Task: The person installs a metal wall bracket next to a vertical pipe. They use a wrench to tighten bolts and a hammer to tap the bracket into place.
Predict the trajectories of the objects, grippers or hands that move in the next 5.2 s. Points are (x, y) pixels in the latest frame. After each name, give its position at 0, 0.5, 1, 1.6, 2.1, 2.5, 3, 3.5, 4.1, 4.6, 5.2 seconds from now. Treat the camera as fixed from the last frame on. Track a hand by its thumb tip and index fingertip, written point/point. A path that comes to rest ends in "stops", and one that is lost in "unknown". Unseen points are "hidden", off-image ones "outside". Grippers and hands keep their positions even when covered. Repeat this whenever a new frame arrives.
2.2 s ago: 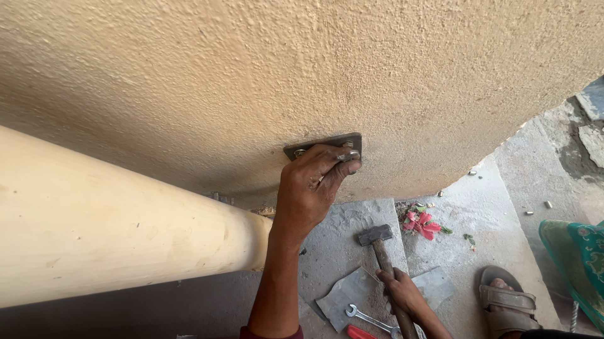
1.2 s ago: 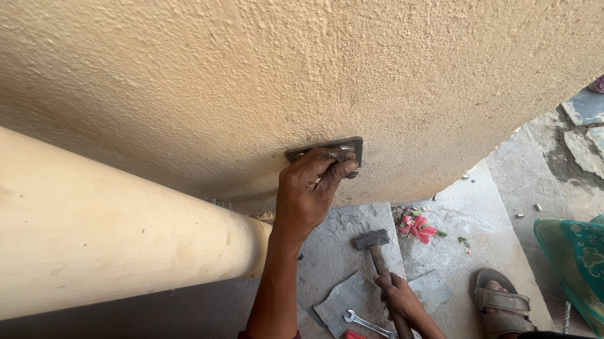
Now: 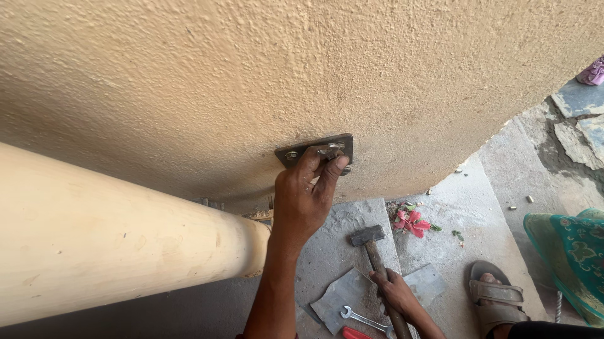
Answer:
short sledge hammer with wooden handle: (378, 266) (378, 266) (381, 269) (379, 270) (375, 267) (379, 277) (400, 250) (407, 201) (493, 177) (452, 188) (450, 174)
dark steel wrench: (326, 155) (324, 156) (334, 160) (338, 158) (331, 160) (338, 166) (330, 168) (334, 168) (331, 171) (329, 174) (319, 168)
left hand: (344, 161)/(340, 157) (341, 162)/(337, 159) (346, 170)/(342, 163) (349, 167)/(345, 162) (346, 165)/(342, 166) (349, 163)/(343, 162) (343, 165)/(338, 167) (345, 169)/(338, 171) (340, 170)/(337, 171) (338, 170)/(335, 174) (337, 169)/(333, 176)
right hand: (372, 272)/(378, 283) (371, 270)/(376, 280) (375, 273)/(379, 283) (372, 273)/(377, 283) (377, 266)/(369, 280) (373, 261)/(365, 276) (410, 259)/(390, 273) (420, 222)/(394, 234) (487, 191)/(446, 204) (451, 207)/(423, 222) (439, 203)/(422, 217)

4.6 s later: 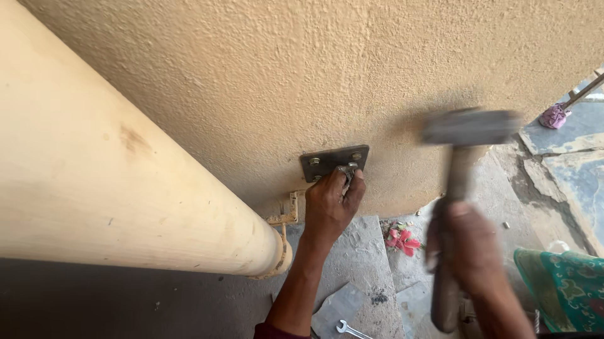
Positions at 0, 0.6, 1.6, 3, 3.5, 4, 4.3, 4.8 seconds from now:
short sledge hammer with wooden handle: (458, 188) (450, 175) (402, 181) (319, 194) (280, 213) (361, 230) (386, 289) (355, 272)
dark steel wrench: (347, 175) (337, 170) (333, 180) (322, 185) (324, 194) (321, 191) (329, 197) (329, 190)
left hand: (356, 172)/(352, 176) (354, 171)/(349, 178) (343, 173)/(346, 175) (328, 183)/(337, 180) (329, 178)/(339, 178) (326, 183)/(333, 180) (328, 187)/(335, 185) (320, 191)/(320, 189)
right hand: (458, 203)/(431, 219) (449, 199)/(431, 213) (412, 192)/(420, 206) (357, 204)/(381, 203) (342, 217)/(368, 205) (404, 250)/(417, 247) (395, 291)/(404, 311) (358, 213)/(353, 198)

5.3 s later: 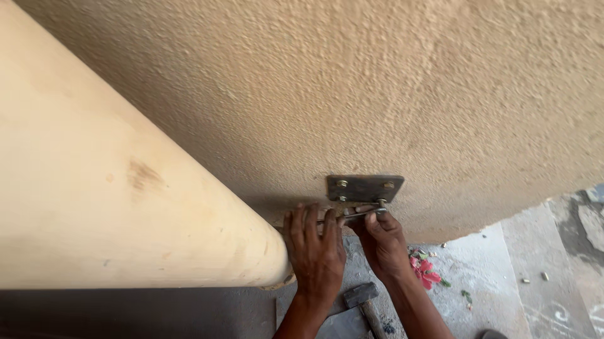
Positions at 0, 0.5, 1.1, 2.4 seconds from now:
dark steel wrench: (347, 217) (351, 213) (342, 204) (337, 200)
left hand: (340, 222)/(329, 212) (339, 215)/(327, 218) (355, 202)/(326, 207) (333, 197)/(331, 196)
right hand: (373, 215)/(360, 210) (367, 212)/(355, 217) (365, 201)/(363, 216) (360, 201)/(362, 212)

